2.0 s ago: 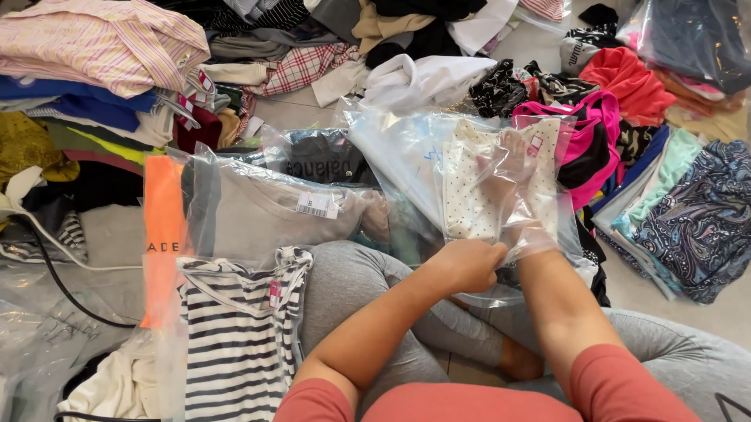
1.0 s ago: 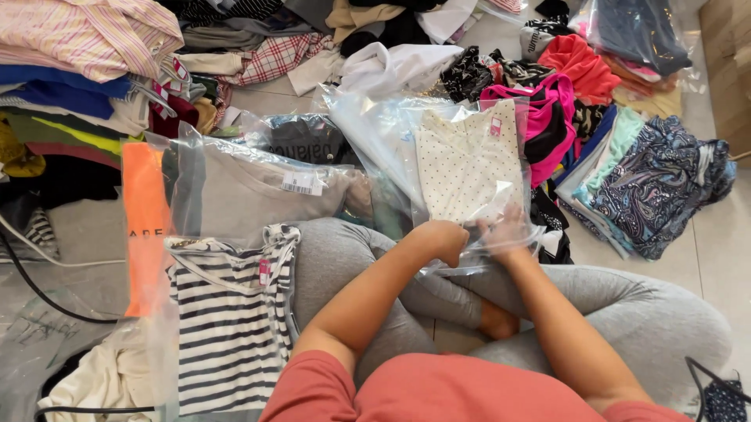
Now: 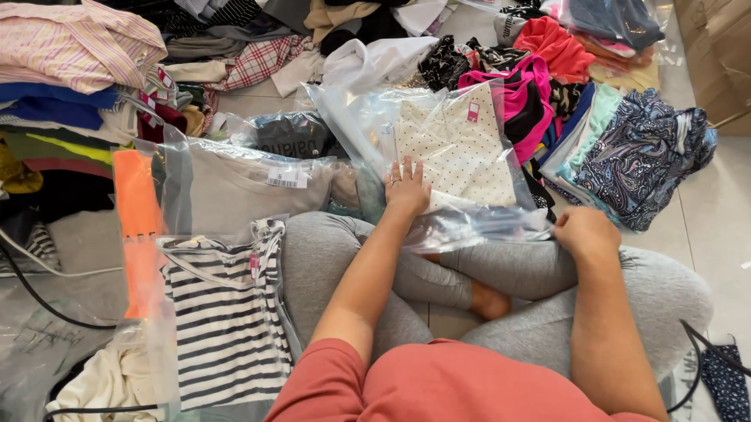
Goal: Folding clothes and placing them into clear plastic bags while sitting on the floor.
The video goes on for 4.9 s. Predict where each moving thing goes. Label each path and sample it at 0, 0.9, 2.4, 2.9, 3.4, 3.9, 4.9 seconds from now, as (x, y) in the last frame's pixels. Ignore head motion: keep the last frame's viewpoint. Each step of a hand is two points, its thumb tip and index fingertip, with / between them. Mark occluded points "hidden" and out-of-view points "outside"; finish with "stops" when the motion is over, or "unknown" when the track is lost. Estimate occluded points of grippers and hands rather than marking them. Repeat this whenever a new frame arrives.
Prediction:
left hand: (430, 185)/(418, 163) (421, 133)/(406, 115) (433, 176)/(411, 152) (417, 257)/(404, 218) (421, 246)/(420, 243) (410, 178)/(410, 180) (397, 180)/(392, 185)
right hand: (563, 230)/(561, 228) (477, 148)/(513, 137) (484, 167)/(512, 153) (499, 221)/(517, 195) (475, 251)/(466, 239) (539, 194)/(543, 193) (526, 180)/(525, 189)

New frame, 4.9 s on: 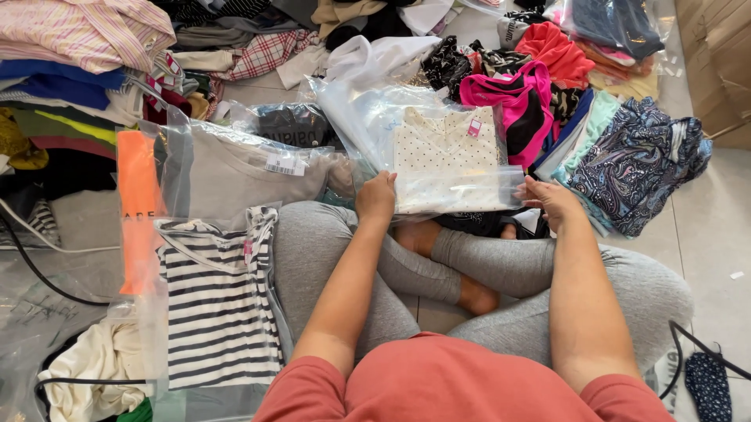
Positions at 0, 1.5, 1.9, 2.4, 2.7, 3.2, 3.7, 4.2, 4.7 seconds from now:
left hand: (392, 174)/(387, 179) (419, 194)/(418, 193) (416, 188)/(414, 187) (416, 185)/(415, 187) (417, 188)/(416, 187) (412, 189)/(413, 188) (416, 186)/(415, 186) stops
right hand: (522, 178)/(520, 186) (431, 199)/(432, 195) (433, 193)/(433, 192) (431, 192)/(430, 192) (424, 191)/(423, 191) (421, 192)/(420, 191) (422, 188)/(422, 188) stops

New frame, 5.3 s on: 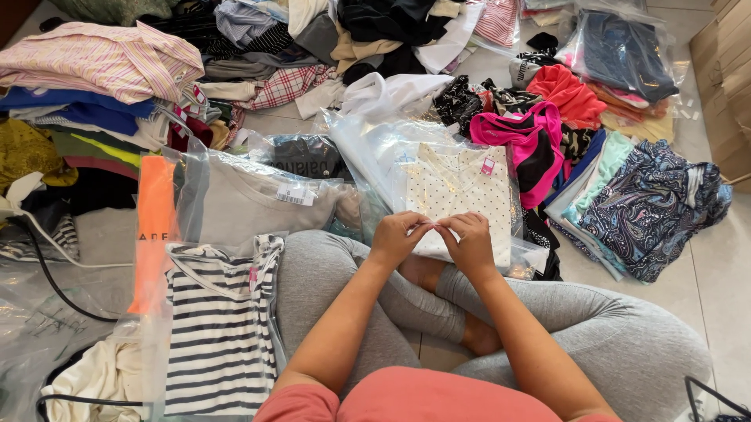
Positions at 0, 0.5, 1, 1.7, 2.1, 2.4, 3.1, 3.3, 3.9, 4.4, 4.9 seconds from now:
left hand: (430, 227)/(429, 227) (430, 230)/(428, 226) (425, 227)/(423, 227) (429, 232)/(429, 230) (429, 232)/(427, 229) (421, 228)/(420, 224) (425, 232)/(424, 229) (426, 234)/(425, 231) (426, 233)/(423, 236) (424, 233)/(423, 237) (413, 215)/(410, 215)
right hand: (435, 227)/(436, 226) (431, 236)/(434, 232) (437, 231)/(437, 229) (436, 235)/(437, 232) (434, 236)/(436, 234) (436, 234)/(437, 232) (436, 235)/(436, 234) (435, 235)/(436, 235) (435, 238)/(434, 236) (435, 241)/(433, 235) (454, 233)/(455, 235)

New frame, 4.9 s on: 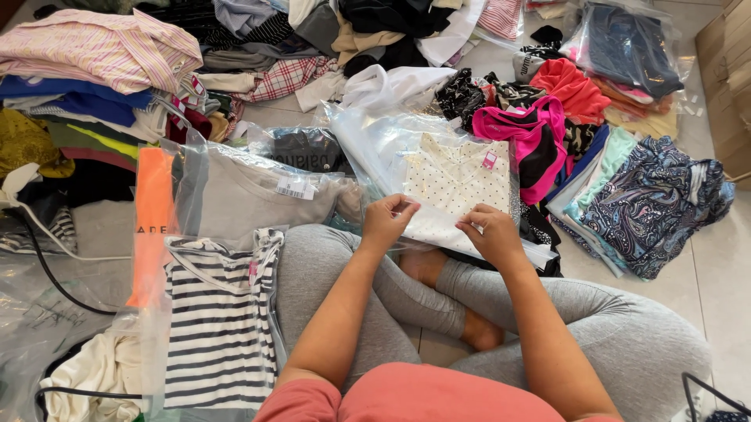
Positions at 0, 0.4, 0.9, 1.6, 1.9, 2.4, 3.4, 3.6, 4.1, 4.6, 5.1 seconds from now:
left hand: (418, 207)/(415, 207) (421, 207)/(417, 206) (430, 208)/(427, 189) (467, 231)/(465, 226) (491, 233)/(488, 230) (480, 224)/(478, 221) (485, 224)/(484, 224) (486, 222)/(484, 222) (483, 223)/(482, 221) stops
right hand: (459, 226)/(460, 228) (462, 226)/(464, 228) (483, 235)/(484, 233) (501, 237)/(507, 238) (503, 236)/(505, 236) (516, 222)/(516, 220) (497, 223)/(498, 220) (492, 226)/(493, 221) stops

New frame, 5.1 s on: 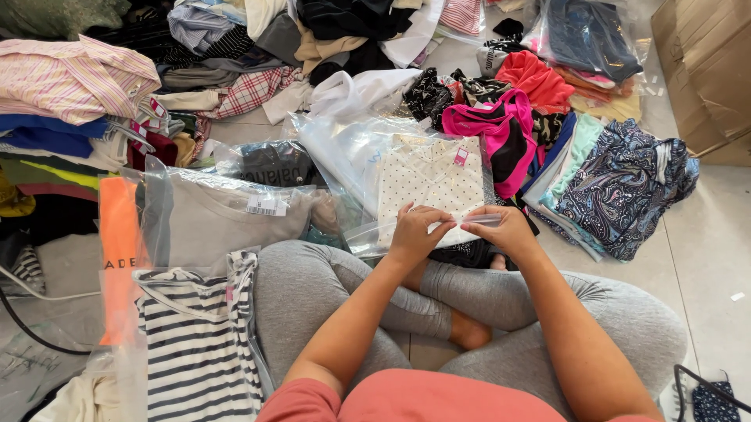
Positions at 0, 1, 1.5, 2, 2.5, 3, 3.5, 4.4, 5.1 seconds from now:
left hand: (454, 225)/(452, 222) (455, 228)/(450, 226) (457, 230)/(449, 231) (447, 224)/(441, 221) (454, 225)/(445, 225) (447, 222)/(438, 222) stops

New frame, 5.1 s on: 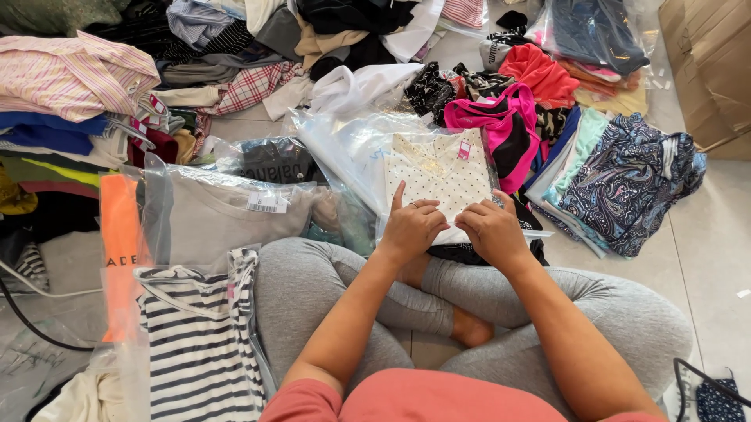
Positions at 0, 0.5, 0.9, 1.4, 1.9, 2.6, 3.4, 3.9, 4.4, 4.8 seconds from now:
left hand: (452, 223)/(440, 222) (425, 213)/(418, 211) (432, 221)/(432, 216) (439, 222)/(441, 210) (435, 215)/(434, 213) (442, 216)/(441, 218) (420, 201)/(418, 202) (408, 195)/(406, 197) (435, 225)/(430, 223) (428, 220)/(414, 217)
right hand: (456, 222)/(462, 222) (463, 218)/(464, 212) (445, 222)/(446, 218) (442, 225)/(444, 222) (448, 220)/(451, 220) (449, 222)/(451, 222) (454, 221)/(456, 222) (457, 221)/(460, 222) (452, 229)/(455, 228) (466, 222)/(471, 224)

